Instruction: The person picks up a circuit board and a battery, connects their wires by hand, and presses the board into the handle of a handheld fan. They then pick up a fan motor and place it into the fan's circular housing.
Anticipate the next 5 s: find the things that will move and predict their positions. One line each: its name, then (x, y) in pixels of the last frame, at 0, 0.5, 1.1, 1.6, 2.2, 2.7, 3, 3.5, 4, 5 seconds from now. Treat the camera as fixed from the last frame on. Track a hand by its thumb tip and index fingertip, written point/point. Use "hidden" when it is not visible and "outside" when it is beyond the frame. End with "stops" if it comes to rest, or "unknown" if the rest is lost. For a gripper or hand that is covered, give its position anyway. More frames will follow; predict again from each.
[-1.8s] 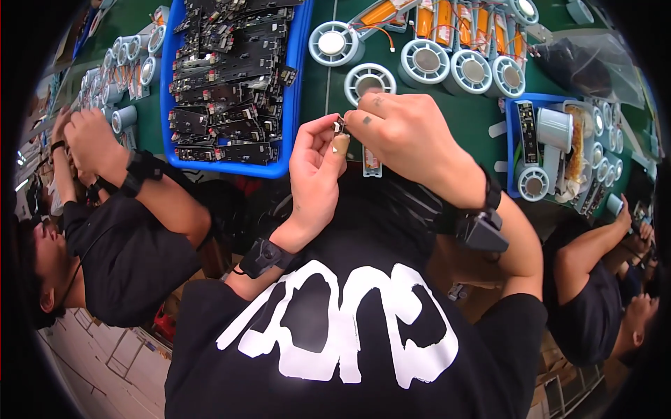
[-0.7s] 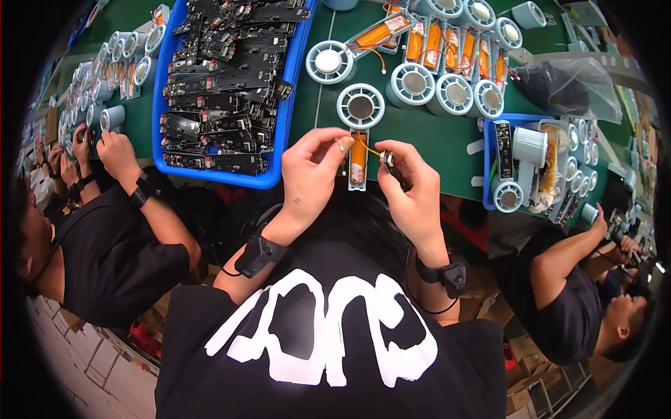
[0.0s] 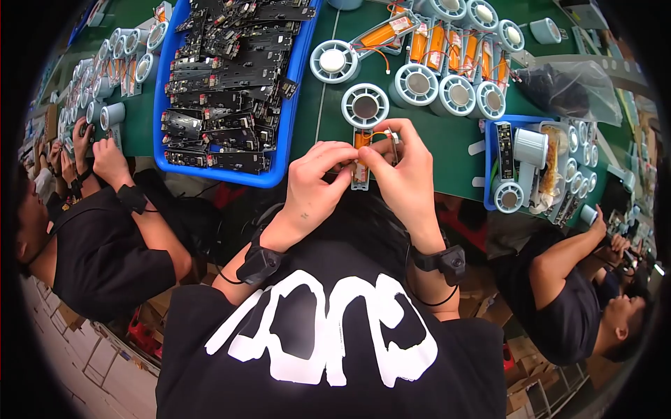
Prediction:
left hand: (349, 167)/(357, 151) (341, 163)/(353, 147) (347, 153)/(344, 135) (366, 152)/(369, 144) (366, 151)/(374, 145) (371, 148)/(371, 144) (373, 150)/(374, 147) (375, 152)/(374, 149) (378, 150)/(376, 150) (365, 157)/(367, 151)
right hand: (366, 150)/(376, 132) (365, 152)/(375, 133) (369, 148)/(375, 129) (369, 151)/(373, 134) (381, 147)/(380, 144) (381, 162)/(386, 131) (379, 164)/(384, 135) (378, 163)/(383, 134) (380, 161)/(382, 133) (373, 163)/(374, 144)

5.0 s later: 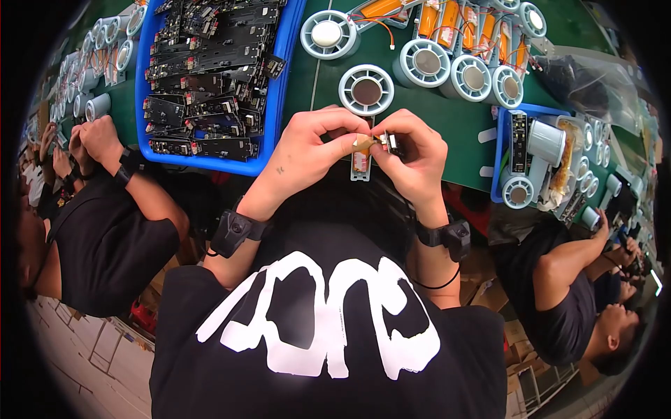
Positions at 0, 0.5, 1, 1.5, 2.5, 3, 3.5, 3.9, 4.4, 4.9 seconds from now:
black circuit board: (390, 142) (401, 131) (393, 142) (391, 144) (402, 146) (402, 146) (402, 146) (402, 146) (390, 150) (390, 149)
right hand: (372, 148)/(374, 128) (377, 141)/(388, 111) (384, 151)/(392, 128) (382, 150)/(391, 130) outside outside outside (423, 147)/(425, 117) (384, 162)/(387, 134) (383, 154)/(385, 129)

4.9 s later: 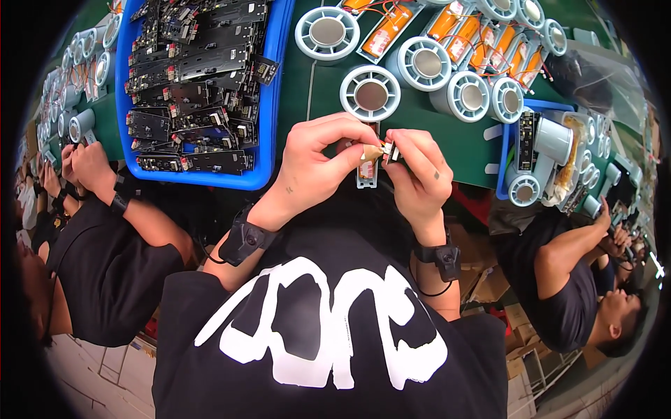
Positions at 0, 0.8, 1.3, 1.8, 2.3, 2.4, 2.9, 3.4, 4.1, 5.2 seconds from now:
black circuit board: (393, 152) (393, 150) (393, 153) (401, 139) (402, 142) (402, 142) (399, 146) (404, 146) (399, 146) (395, 140)
left hand: (366, 150)/(371, 143) (370, 149)/(374, 144) (372, 151)/(377, 141) (359, 147)/(363, 129) (359, 140)/(364, 129) (364, 141)/(369, 131) (381, 143)/(384, 140) (385, 146)/(384, 139) (377, 146)/(389, 137) (364, 145)/(363, 123)
right hand: (385, 157)/(389, 132) (387, 155)/(388, 131) (382, 158)/(384, 128) (388, 150)/(394, 116) (395, 150)/(404, 121) (393, 152)/(402, 124) (390, 155)/(402, 130) (390, 155)/(406, 130) (389, 157)/(402, 132) (398, 152)/(392, 128)

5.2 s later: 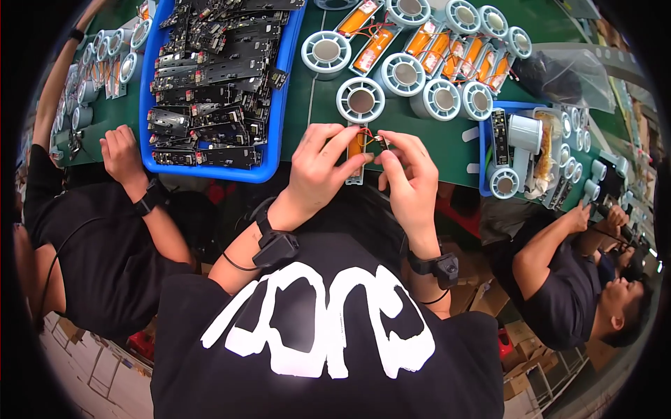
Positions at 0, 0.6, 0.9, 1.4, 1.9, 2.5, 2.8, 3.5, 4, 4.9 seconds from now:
light blue handheld fan with orange battery: (360, 114) (357, 116) (357, 114) (360, 115) (367, 115) (365, 115) (362, 114) (357, 116) (316, 105) (271, 41)
black circuit board: (383, 144) (368, 140) (366, 141) (373, 141) (378, 144) (383, 148) (371, 139) (371, 134) (326, 122) hidden
left hand: (357, 149)/(355, 127) (351, 132)/(352, 123) (346, 124)/(340, 118) (346, 133)/(348, 122) (345, 137)/(356, 120) (348, 142)/(356, 124) (348, 142)/(360, 127) (344, 148)/(353, 138) (325, 171)/(319, 139) (294, 214)/(300, 208)
right hand: (385, 153)/(380, 133) (373, 151)/(370, 126) (368, 150)/(363, 125) (368, 154)/(360, 127) (371, 143)/(369, 133) (373, 146)/(386, 127) (371, 139)/(379, 121) (365, 139)/(379, 117) (313, 137)/(330, 116) (256, 82)/(296, 45)

